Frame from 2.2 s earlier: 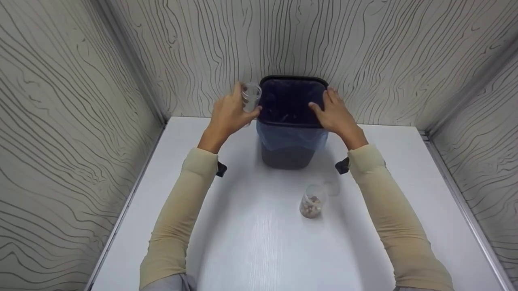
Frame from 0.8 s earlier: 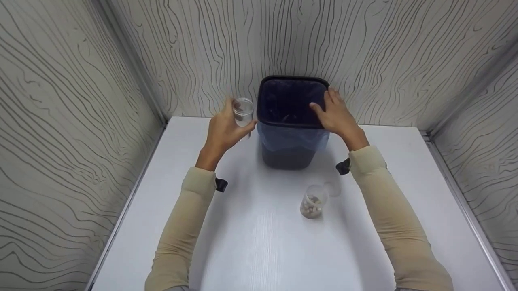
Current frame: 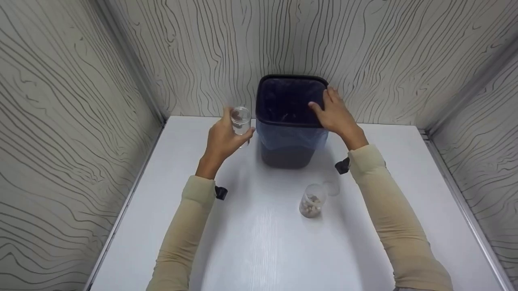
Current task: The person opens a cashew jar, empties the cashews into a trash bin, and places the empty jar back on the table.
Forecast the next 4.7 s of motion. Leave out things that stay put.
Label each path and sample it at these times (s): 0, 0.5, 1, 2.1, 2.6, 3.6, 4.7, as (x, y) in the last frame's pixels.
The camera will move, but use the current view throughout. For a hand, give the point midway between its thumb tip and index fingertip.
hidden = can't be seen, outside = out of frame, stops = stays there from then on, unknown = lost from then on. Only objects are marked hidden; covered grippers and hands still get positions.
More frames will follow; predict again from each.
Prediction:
small empty clear jar: (240, 120) (241, 127) (241, 135) (244, 149) (245, 156) (245, 165) (244, 172)
left hand: (251, 127) (252, 134) (252, 141) (255, 157) (256, 162) (257, 172) (257, 179)

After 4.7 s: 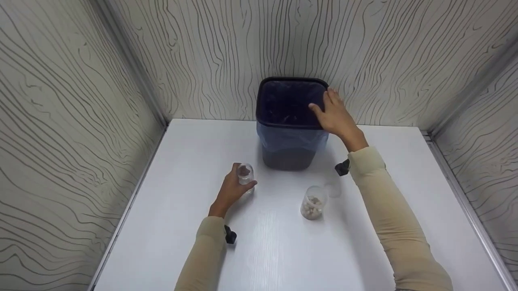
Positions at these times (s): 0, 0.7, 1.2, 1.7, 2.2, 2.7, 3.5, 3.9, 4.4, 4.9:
left hand: (258, 181) (258, 182) (258, 182) (257, 183) (256, 182) (254, 181) (253, 174) (253, 172) (255, 171) (261, 171)

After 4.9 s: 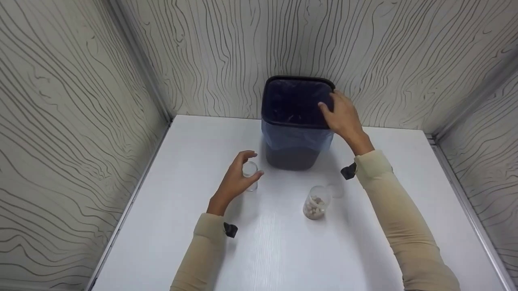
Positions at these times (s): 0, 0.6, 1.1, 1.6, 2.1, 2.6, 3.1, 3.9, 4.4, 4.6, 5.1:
left hand: (265, 169) (269, 169) (273, 171) (276, 173) (282, 175) (288, 178) (293, 180) (303, 188) (309, 194) (311, 196) (315, 201)
right hand: (332, 106) (333, 105) (336, 110) (340, 118) (342, 128) (341, 138) (338, 149) (334, 165) (331, 174) (329, 178) (324, 185)

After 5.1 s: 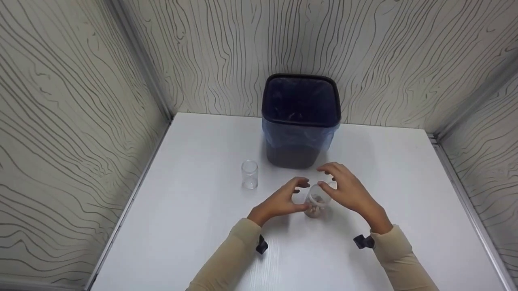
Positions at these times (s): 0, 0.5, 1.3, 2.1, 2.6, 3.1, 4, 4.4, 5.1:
clear jar of cashews: (316, 204) (314, 205) (311, 204) (311, 202) (310, 202) (307, 200) (301, 196) (298, 191) (294, 185)
clear round cashew jar lid: (319, 192) (320, 192) (318, 193) (318, 194) (316, 194) (315, 193) (310, 188) (308, 182) (306, 173)
left hand: (316, 200) (319, 204) (325, 205) (325, 203) (325, 206) (323, 203) (318, 200) (315, 197) (310, 191)
right hand: (325, 184) (318, 192) (317, 201) (316, 202) (315, 202) (313, 201) (307, 193) (304, 188) (304, 176)

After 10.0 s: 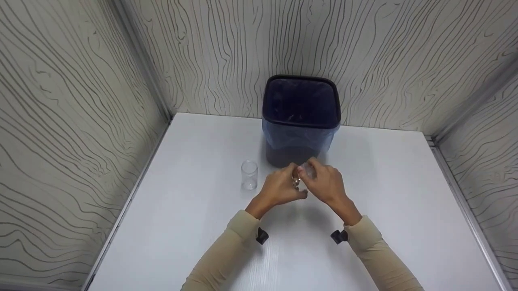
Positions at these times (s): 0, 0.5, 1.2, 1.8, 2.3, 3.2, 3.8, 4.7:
left hand: (308, 191) (311, 192) (313, 198) (311, 201) (307, 195) (302, 186) stops

